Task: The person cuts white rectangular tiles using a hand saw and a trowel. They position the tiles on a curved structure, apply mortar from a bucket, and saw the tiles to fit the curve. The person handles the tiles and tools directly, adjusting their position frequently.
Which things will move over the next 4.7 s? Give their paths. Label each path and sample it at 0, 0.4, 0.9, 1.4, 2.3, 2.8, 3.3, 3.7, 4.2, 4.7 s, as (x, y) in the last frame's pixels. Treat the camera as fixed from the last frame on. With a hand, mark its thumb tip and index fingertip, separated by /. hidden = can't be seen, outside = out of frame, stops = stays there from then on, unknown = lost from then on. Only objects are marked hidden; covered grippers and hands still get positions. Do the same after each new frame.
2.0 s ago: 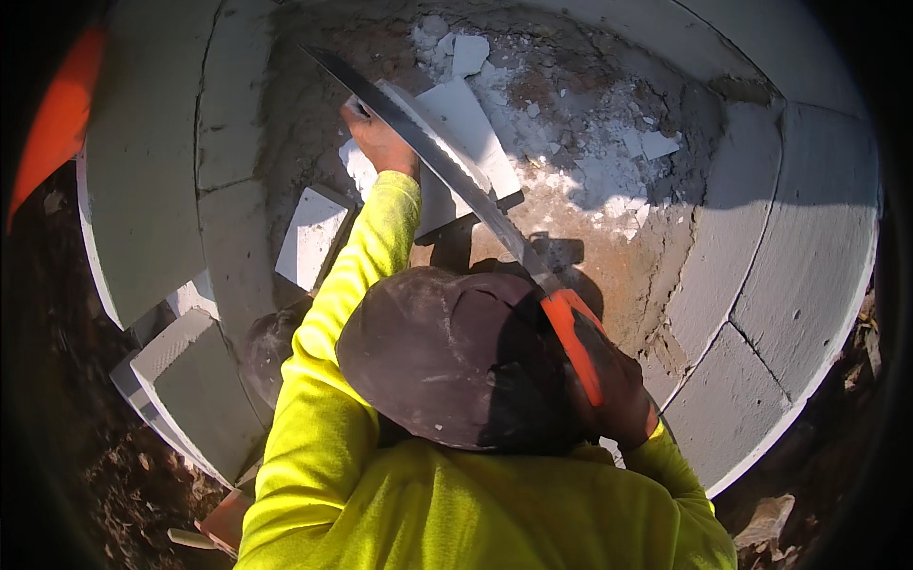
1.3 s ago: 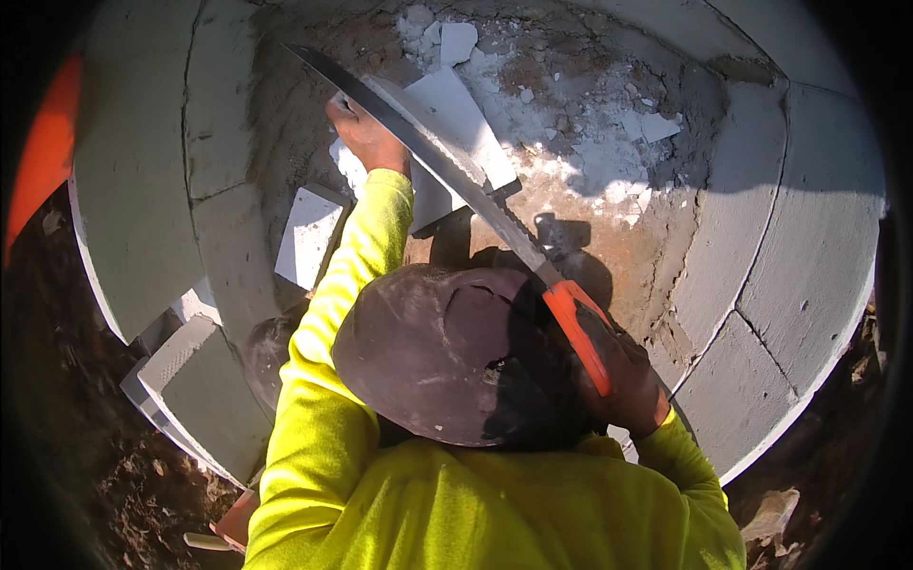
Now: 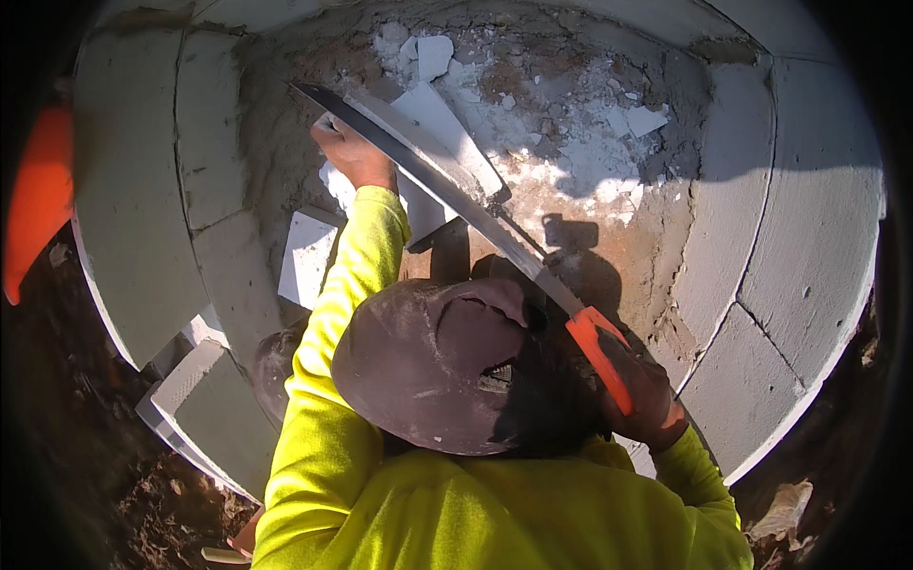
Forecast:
hand saw with orange handle: (485, 225) (498, 218) (473, 196) (482, 203) (491, 195) (499, 208) (474, 179) (475, 175) (476, 177) (507, 202)
white block piece: (407, 154) (409, 147) (407, 149) (401, 141) (408, 136) stops
left hand: (340, 109)/(343, 109) (344, 107)/(346, 107) (337, 108)/(344, 103) (335, 107)/(339, 101) (345, 98)/(348, 95) (343, 98)/(350, 87) (346, 102)/(352, 92) (354, 95)/(359, 89) (349, 94)/(349, 88) (344, 91)/(341, 88)
right hand: (599, 375)/(596, 323) (603, 374)/(600, 325) (575, 338)/(569, 278) (596, 351)/(592, 300) (592, 357)/(587, 297) (602, 355)/(596, 307) (571, 329)/(563, 265) (578, 329)/(570, 265) (567, 321)/(564, 260) (592, 343)/(594, 290)

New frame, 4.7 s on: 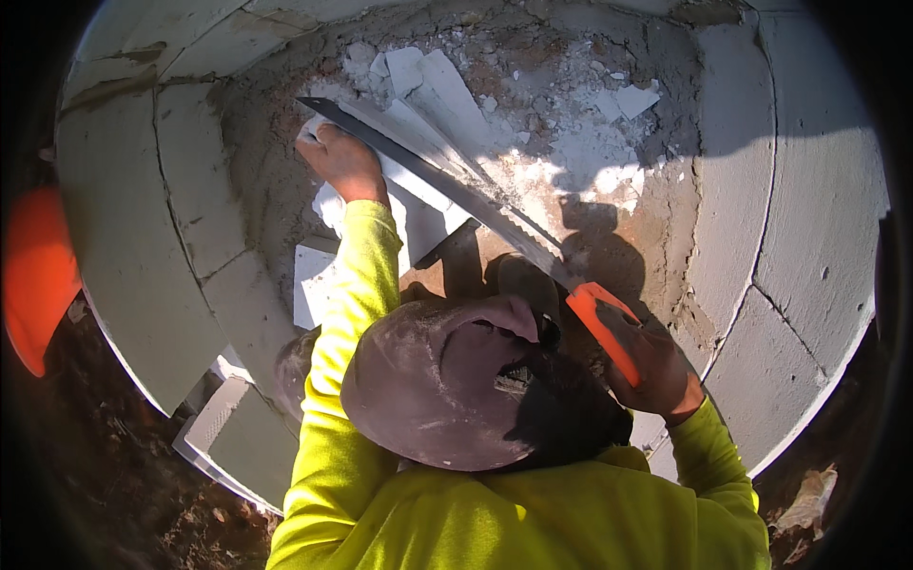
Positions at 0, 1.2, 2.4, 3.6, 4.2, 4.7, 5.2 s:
hand saw with orange handle: (492, 218) (464, 191) (455, 189) (515, 208) (444, 114) (444, 114) (523, 133)
white block piece: (395, 161) (391, 160) (388, 159) (395, 168) (336, 171) (356, 203) (378, 202)
left hand: (316, 127)/(316, 122) (316, 124)/(318, 119) (313, 125)/(309, 129) (328, 129)/(315, 133) (263, 203)/(262, 164) (343, 216)/(341, 194) (359, 219)/(357, 193)
right hand: (599, 352)/(592, 300) (573, 314)/(563, 259) (560, 303)/(547, 252) (601, 311)/(593, 274) (455, 235)/(441, 153) (475, 234)/(437, 184) (590, 245)/(599, 222)

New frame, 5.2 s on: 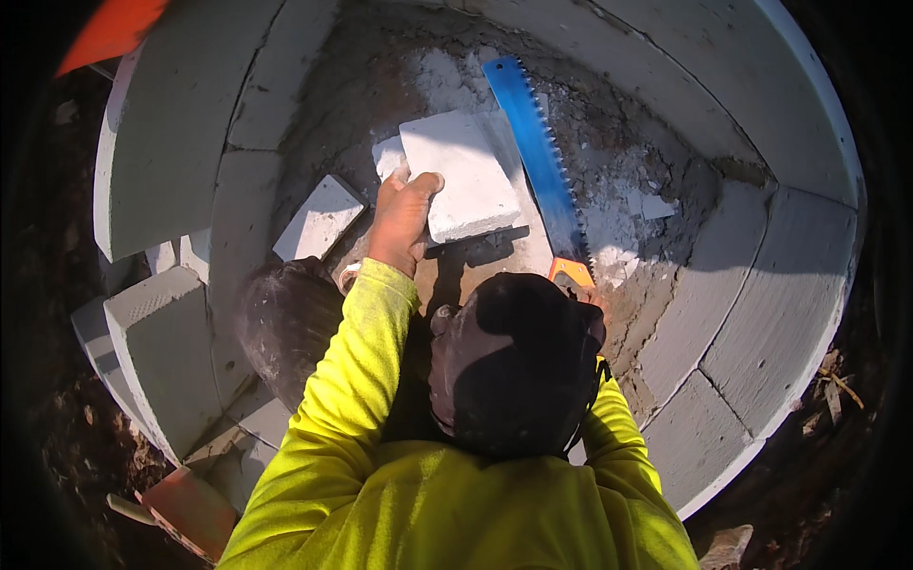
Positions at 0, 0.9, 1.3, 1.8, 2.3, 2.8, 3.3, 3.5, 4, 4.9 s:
hand saw with orange handle: (552, 192) (551, 190) (542, 187) (540, 190) (556, 226) (472, 163) (471, 168) (470, 166) (483, 207) (513, 221)
white block piece: (459, 174) (447, 148) (444, 159) (455, 123) (460, 128) (436, 127) (427, 128) (438, 135) (438, 154) (442, 154)
left hand: (439, 178)/(441, 158) (465, 146)/(412, 139) (427, 103)/(411, 108) (482, 154)/(428, 77) (478, 166)/(429, 90) (445, 136)/(391, 86) (436, 123)/(403, 81) (443, 137)/(406, 89) (441, 172)/(369, 115) (463, 187)/(365, 119)
right hand: (566, 304)/(580, 289) (560, 301)/(575, 284) (555, 297)/(579, 279) (537, 310)/(551, 297) (565, 334)/(569, 323) (533, 313)/(550, 305) (544, 312)/(555, 312) (538, 308)/(555, 309) (555, 343)/(564, 330) (574, 340)/(579, 320)

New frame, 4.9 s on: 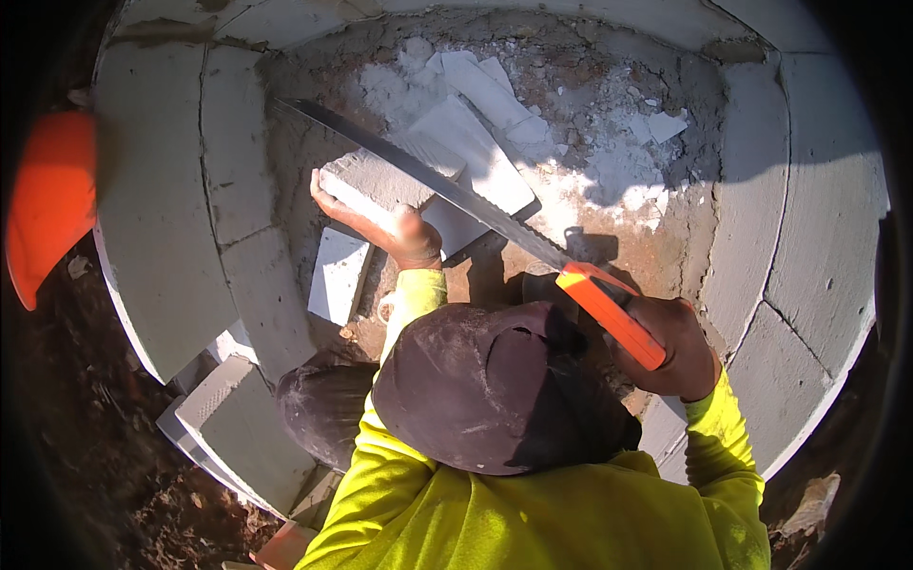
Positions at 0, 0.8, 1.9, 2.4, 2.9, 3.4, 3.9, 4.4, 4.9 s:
hand saw with orange handle: (492, 217) (469, 166) (456, 166) (472, 171) (458, 210) (453, 189) (477, 193) (464, 160) (472, 189)
left hand: (410, 214)/(311, 178) (411, 195)/(313, 171) (410, 214)/(316, 177) (410, 230)/(318, 179) (399, 233)/(311, 187) (407, 229)/(319, 183) (405, 216)/(312, 188) (411, 216)/(318, 176) (403, 214)/(315, 179)
right hand: (599, 327)/(598, 304) (578, 279)/(557, 243) (558, 270)/(552, 239) (562, 265)/(567, 253) (587, 324)/(577, 294) (564, 288)/(575, 271) (571, 279)/(577, 270) (560, 258)/(561, 242) (569, 282)/(570, 263)

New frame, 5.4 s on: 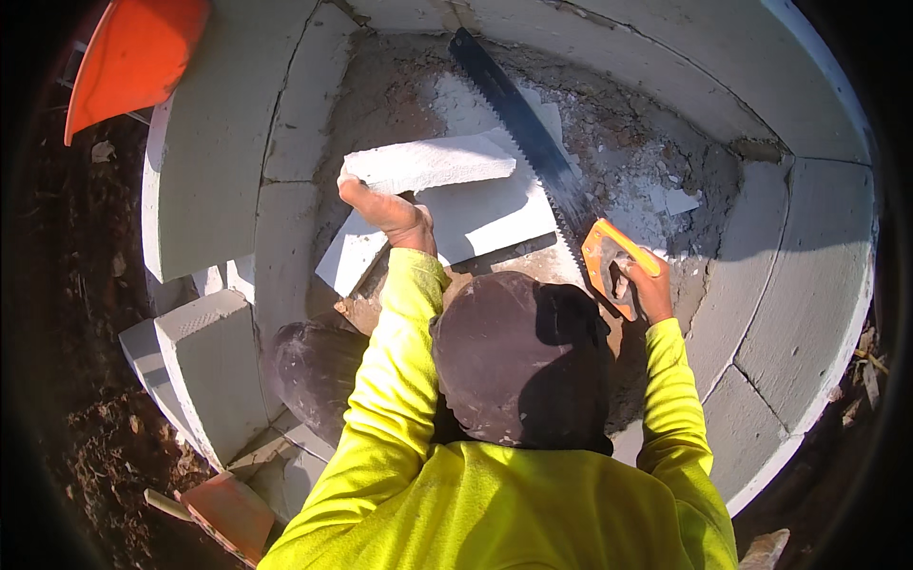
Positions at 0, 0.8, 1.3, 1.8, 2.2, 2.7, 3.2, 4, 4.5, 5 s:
white block piece: (428, 162) (121, 322) (165, 464) (181, 465) (186, 431) (203, 429) (211, 424) (215, 424) (219, 422) (205, 421)
left hand: (343, 177)/(360, 145) (198, 358)/(235, 312) (295, 536)/(311, 515) (250, 567)/(262, 549) (176, 553)/(171, 537) (158, 521)/(155, 506) (161, 470)/(165, 460) (219, 446)/(222, 450) (223, 443)/(228, 448) (214, 442)/(225, 448)
right hand: (624, 262)/(623, 261) (92, 339)/(70, 298) (157, 451)/(149, 445) (181, 461)/(176, 457) (180, 420)/(176, 416) (203, 427)/(201, 420) (205, 415)/(209, 407) (203, 434)/(221, 409) (210, 437)/(222, 412) (205, 430)/(209, 413)

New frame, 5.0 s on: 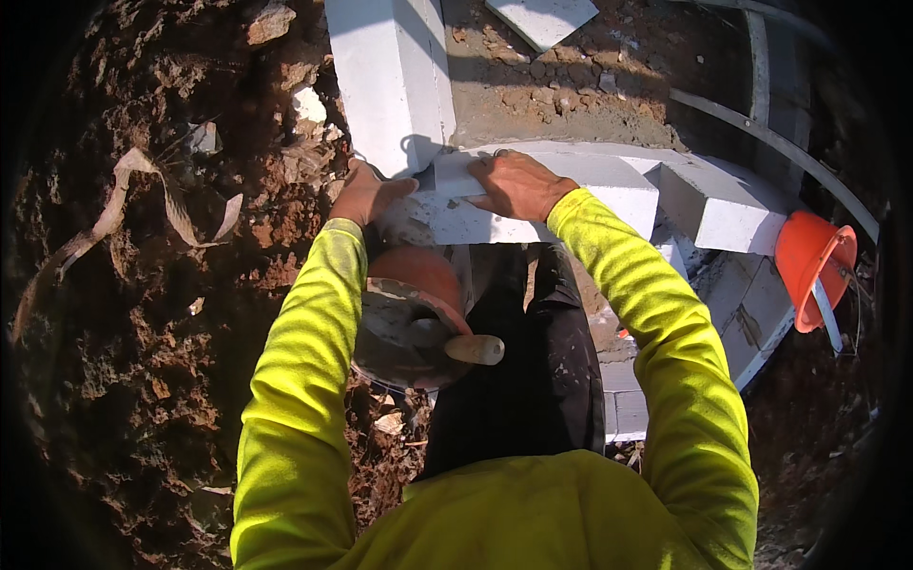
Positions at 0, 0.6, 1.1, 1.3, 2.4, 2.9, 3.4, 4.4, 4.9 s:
hand saw with orange handle: hidden (730, 340) (676, 293) (660, 284) (660, 362) (640, 339) (651, 386) (709, 368) (701, 382)
white block piece: (459, 174) (587, 300) (594, 250) (603, 246) (606, 241) (583, 245) (548, 224) (586, 230) (586, 234)
left hand: (411, 183)/(365, 168) (584, 233)/(598, 218) (608, 264)/(594, 211) (633, 272)/(619, 218) (602, 260)/(591, 213) (581, 249)/(568, 216) (539, 214)/(528, 183) (566, 215)/(571, 227) (561, 222)/(564, 234)
right hand: (479, 207)/(478, 177) (565, 361)/(605, 320) (624, 330)/(630, 330) (623, 328)/(626, 333) (615, 482)/(624, 476) (619, 431)/(633, 422) (614, 462)/(632, 437) (641, 433)/(650, 417) (637, 448)/(659, 407)

